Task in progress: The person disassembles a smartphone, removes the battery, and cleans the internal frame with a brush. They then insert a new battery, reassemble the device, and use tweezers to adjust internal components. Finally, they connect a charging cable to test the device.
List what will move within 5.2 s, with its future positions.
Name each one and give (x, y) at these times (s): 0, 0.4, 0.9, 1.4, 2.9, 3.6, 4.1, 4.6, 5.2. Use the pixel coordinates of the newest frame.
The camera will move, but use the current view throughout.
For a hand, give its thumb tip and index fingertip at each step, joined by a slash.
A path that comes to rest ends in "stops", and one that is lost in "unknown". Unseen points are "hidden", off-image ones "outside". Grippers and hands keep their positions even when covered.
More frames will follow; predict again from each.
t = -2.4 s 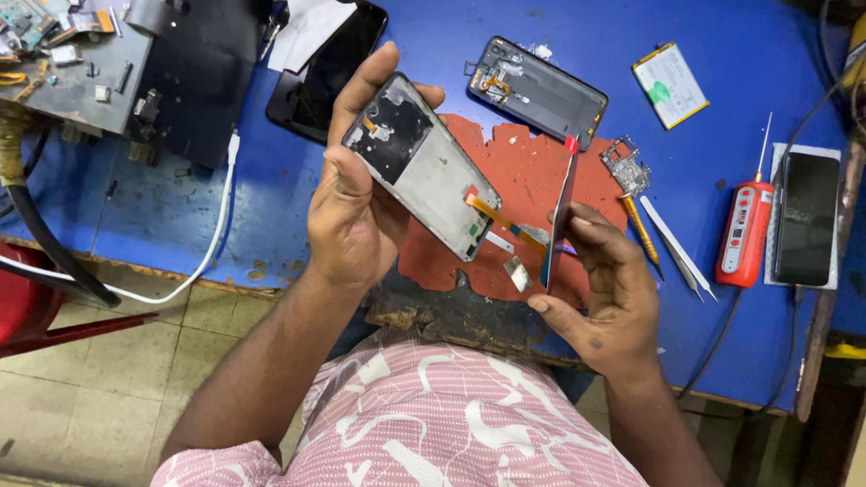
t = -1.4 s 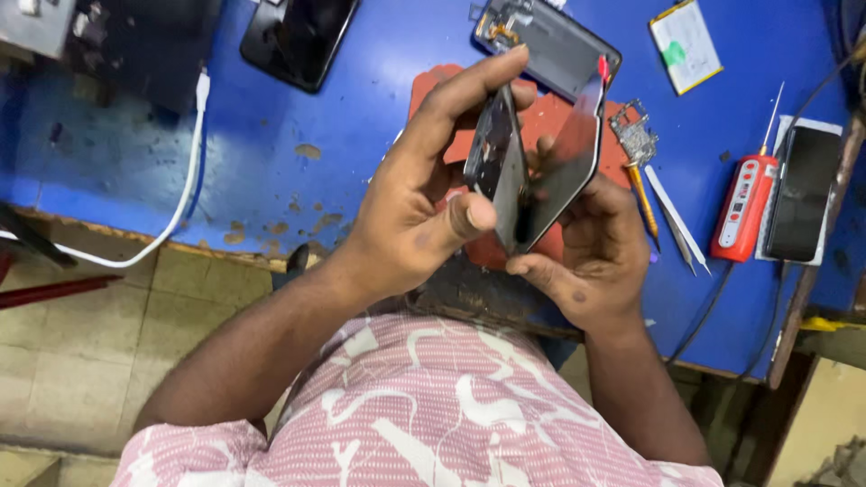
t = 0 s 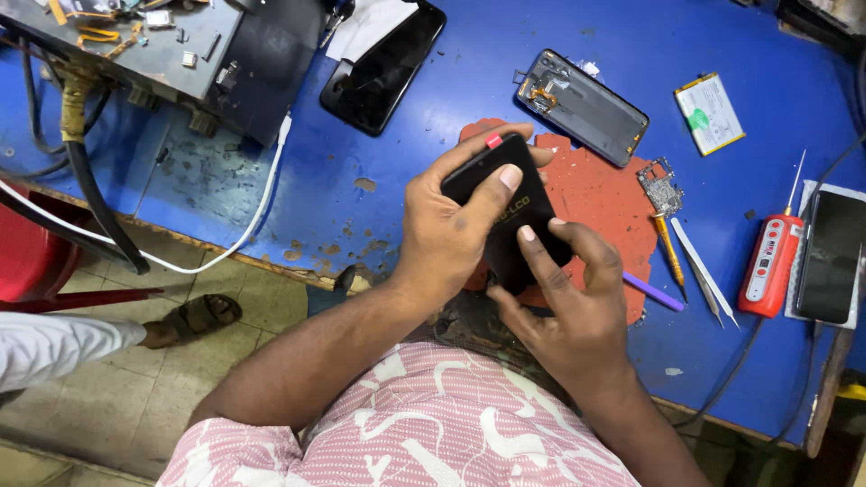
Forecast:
smartphone mid-frame with orange flex cables: hidden hidden hidden (502, 226) (520, 228) (517, 228) (523, 216) (498, 233) (524, 249)
left hand: (510, 171)/(526, 129) (508, 167)/(522, 125) (498, 164)/(509, 122) (427, 165)/(496, 114) (483, 209)/(541, 157) (487, 213)/(538, 158) (492, 213)/(540, 162) (437, 153)/(533, 143) (483, 188)/(573, 169)
right hand: (497, 290)/(523, 230) (555, 271)/(549, 254) (554, 270)/(546, 267) (518, 301)/(521, 282) (510, 260)/(526, 236) (502, 259)/(514, 234) (504, 261)/(506, 239) (564, 281)/(569, 234) (503, 291)/(508, 265)

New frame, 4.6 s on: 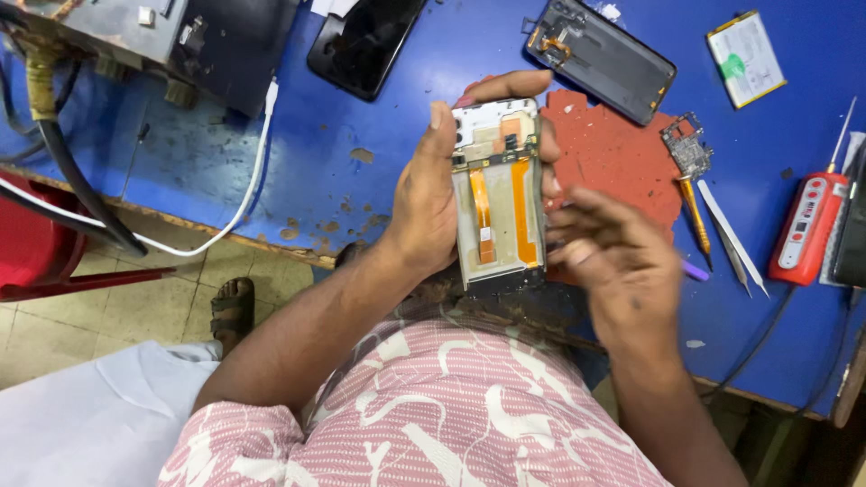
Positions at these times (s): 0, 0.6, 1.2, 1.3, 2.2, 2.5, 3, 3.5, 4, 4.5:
smartphone mid-frame with orange flex cables: (498, 196) (527, 212) (551, 189) (543, 190) (514, 178) (509, 174) (541, 215) (532, 211) (534, 201) (538, 202)
white phone battery with green sticker: (746, 60) (746, 60) (746, 60) (746, 60) (746, 60) (746, 60) (746, 60) (746, 60) (753, 55) (775, 56)
left hand: (426, 106)/(537, 90) (479, 144)/(582, 119) (527, 218)/(538, 187) (526, 205)/(538, 184) (498, 168)/(511, 159) (497, 165)/(509, 152) (526, 213)/(540, 199) (517, 196)/(533, 178) (519, 192)/(534, 178) (526, 193)/(541, 169)
right hand: (570, 245)/(576, 194) (505, 257)/(510, 230) (532, 237)/(538, 213) (524, 237)/(530, 214) (539, 252)/(546, 213) (553, 240)/(555, 231) (591, 206)/(575, 208) (644, 193)/(618, 197) (731, 86)/(770, 45) (615, 202)/(606, 171)

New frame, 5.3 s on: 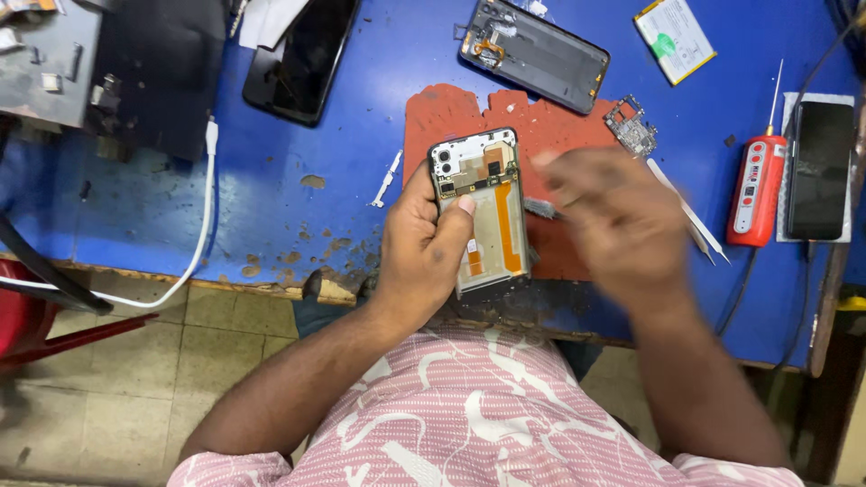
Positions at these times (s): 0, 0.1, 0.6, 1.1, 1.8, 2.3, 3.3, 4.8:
smartphone mid-frame with orange flex cables: (480, 211) (475, 208) (453, 190) (448, 184) (451, 165) (456, 170) (473, 209) (465, 149)
white phone battery with green sticker: (674, 39) (674, 39) (682, 45) (675, 38) (491, 212) (483, 194) (491, 241) hidden
left hand: (464, 202)/(479, 177) (459, 196)/(471, 168) (431, 181)/(437, 147) (427, 176)/(428, 145) (394, 169)/(430, 132) (435, 188)/(448, 145) (487, 215)/(497, 153) (508, 221)/(461, 118)
right hand: (570, 187)/(551, 168) (680, 119)/(659, 108) (668, 77)/(706, 19) (662, 76)/(701, 16) (477, 246)/(511, 159) (457, 242)/(489, 184) (527, 238)/(554, 168) (510, 214)/(518, 169)

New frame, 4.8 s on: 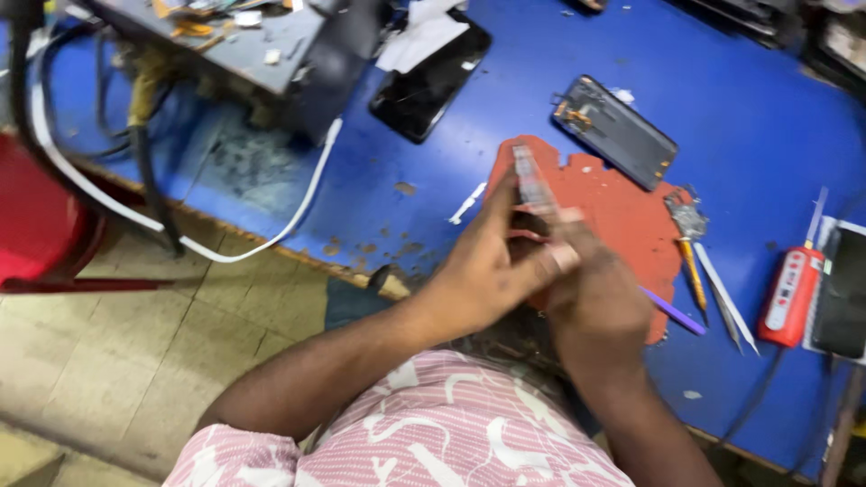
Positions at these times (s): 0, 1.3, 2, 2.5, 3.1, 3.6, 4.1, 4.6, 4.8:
black ORG-LCD replacement screen: hidden (570, 174) (579, 172) (582, 175) (588, 140) (547, 124) stops
white charging cable: (257, 250) (317, 216) (304, 223) (304, 221) (279, 175) stops
left hand: (566, 253)/(538, 164) (515, 251)/(504, 242) (505, 251)/(495, 244) (502, 251)/(491, 244) (514, 119)/(512, 88) (575, 86)/(568, 82) stops
right hand: (557, 254)/(574, 216) (566, 211)/(556, 183) (551, 213)/(569, 157) (539, 221)/(567, 169) (541, 195)/(554, 158) (537, 166)/(532, 151) stops

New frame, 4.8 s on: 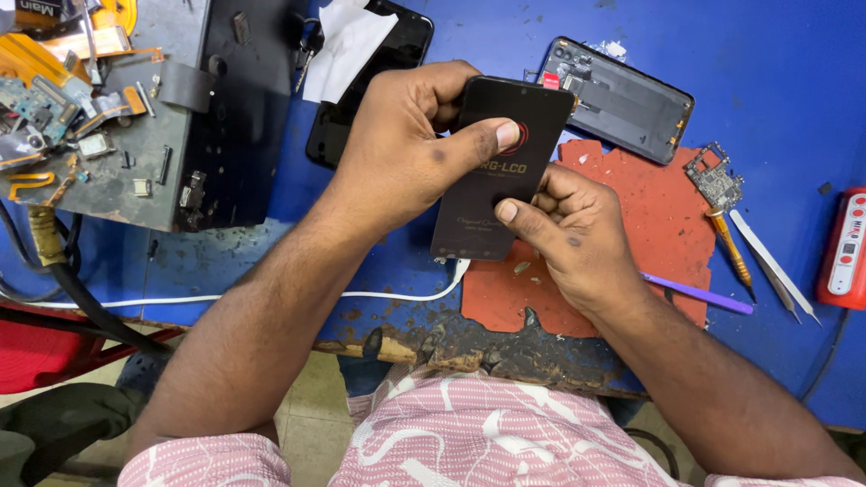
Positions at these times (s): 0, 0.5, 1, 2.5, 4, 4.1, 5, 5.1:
black ORG-LCD replacement screen: (501, 169) (499, 169) (501, 170) (501, 172) (513, 149) (513, 152) (531, 120) (527, 117)
left hand: (511, 132)/(503, 126) (510, 133)/(504, 124) (512, 135)/(506, 126) (511, 136)/(506, 127) (514, 139)/(512, 129) (513, 141)/(512, 130) (549, 197)/(524, 51) (520, 174)/(526, 68)
right hand: (505, 205)/(498, 188) (504, 205)/(498, 188) (507, 205)/(498, 187) (505, 207)/(498, 190) (515, 192)/(505, 169) (515, 193)/(505, 168) (507, 216)/(536, 155) (521, 231)/(542, 154)

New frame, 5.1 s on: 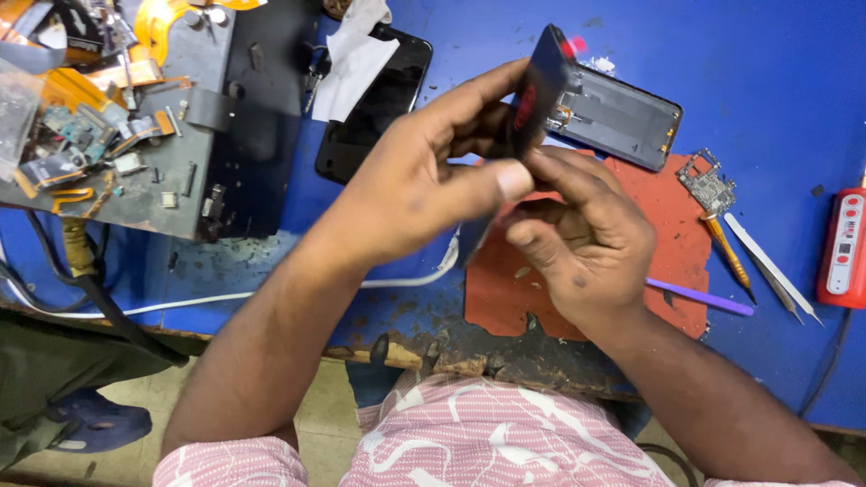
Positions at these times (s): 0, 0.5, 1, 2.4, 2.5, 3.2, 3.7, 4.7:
black ORG-LCD replacement screen: (525, 129) (500, 151) (537, 135) (606, 162) (593, 167) (586, 165) stops
left hand: (517, 181)/(523, 83) (504, 147)/(547, 98) (540, 187)/(543, 79) (588, 234)/(579, 105) (559, 204)/(546, 93) (518, 144)/(511, 119) (524, 163)/(527, 167) (527, 201)/(529, 179)
right hand: (523, 236)/(541, 163) (539, 210)/(560, 132) (546, 223)/(554, 137) (604, 163)/(608, 142) (618, 156)/(624, 140) (623, 151)/(616, 130) (624, 145)/(616, 133) (620, 149)/(612, 143)

